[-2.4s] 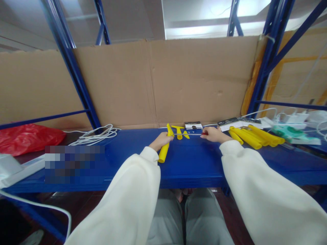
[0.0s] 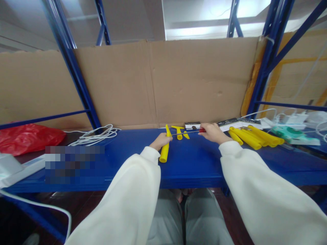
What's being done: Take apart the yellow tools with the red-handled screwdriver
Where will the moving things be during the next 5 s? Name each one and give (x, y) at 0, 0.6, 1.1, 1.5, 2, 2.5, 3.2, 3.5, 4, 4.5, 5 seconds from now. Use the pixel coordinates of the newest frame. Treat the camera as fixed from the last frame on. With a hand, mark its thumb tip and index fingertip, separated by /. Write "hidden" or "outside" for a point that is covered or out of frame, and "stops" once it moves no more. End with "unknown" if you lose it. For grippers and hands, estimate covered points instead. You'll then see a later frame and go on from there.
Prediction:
right hand: (199, 132)/(200, 132) (199, 135)/(200, 133) (199, 134)/(200, 131) (199, 135)/(199, 133) (198, 136)/(198, 135) (200, 137)/(199, 137) (202, 137)/(199, 135) (201, 138)/(199, 138) (202, 138)/(201, 138) (202, 140)/(201, 140) (205, 140)/(201, 141)

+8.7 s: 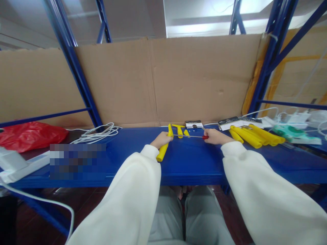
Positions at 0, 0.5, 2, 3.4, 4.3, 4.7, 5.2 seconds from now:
left hand: (171, 140)/(172, 140) (171, 140)/(172, 140) (172, 138)/(174, 138) (176, 140)/(178, 139) stops
right hand: (206, 139)/(204, 138) (207, 140)/(204, 139) (186, 133)/(184, 134) (181, 133)/(180, 134) (200, 133)/(197, 133) (195, 132)/(194, 132) (195, 131)/(194, 131)

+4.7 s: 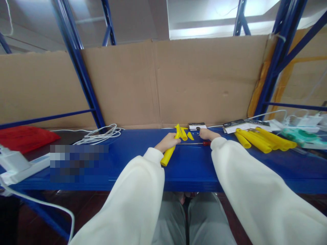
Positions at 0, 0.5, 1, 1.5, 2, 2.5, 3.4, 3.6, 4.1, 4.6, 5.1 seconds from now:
yellow T-shaped plastic tool with long handle: (172, 148) (173, 147) (180, 140) (189, 137) (189, 137) (167, 134) (164, 140) (164, 140) (164, 141) (164, 143) (161, 143)
left hand: (178, 142)/(182, 142) (180, 141)/(183, 140) (187, 133)/(189, 132) (193, 131)/(194, 131) (193, 130)/(194, 130) (170, 126)/(172, 127) (167, 130)/(168, 131) (168, 129)/(168, 129) (165, 133)/(161, 125) (168, 136)/(166, 128) (166, 137)/(164, 129)
right hand: (198, 135)/(197, 134) (199, 134)/(197, 133) (204, 131)/(201, 131) (204, 133)/(202, 131) (203, 133)/(200, 133) (203, 135)/(196, 138) (200, 136)/(193, 135) (200, 136)/(193, 137) (201, 135)/(195, 136) (200, 146)/(204, 144) (199, 145)/(203, 142)

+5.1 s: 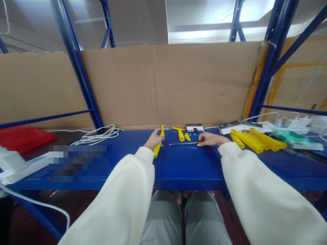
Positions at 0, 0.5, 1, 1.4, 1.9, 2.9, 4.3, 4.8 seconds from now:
red-handled screwdriver: (194, 143) (192, 135) stops
left hand: (164, 137)/(162, 129) (167, 139)/(165, 130) stops
right hand: (195, 146)/(199, 143) (193, 138)/(198, 137) (193, 138)/(198, 137) (194, 138)/(199, 137) (194, 139)/(199, 138) (197, 139)/(197, 139) (199, 141)/(198, 139) (200, 140)/(198, 140)

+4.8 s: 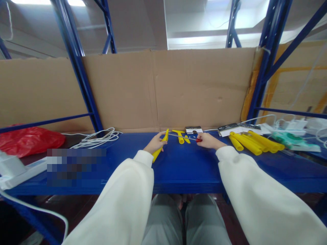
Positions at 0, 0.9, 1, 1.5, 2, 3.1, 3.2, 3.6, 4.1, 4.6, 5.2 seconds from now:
red-handled screwdriver: (193, 139) (193, 140) (193, 140) (193, 140) (193, 140) (193, 140) (193, 140) (193, 140) (193, 140) (195, 142) (192, 147)

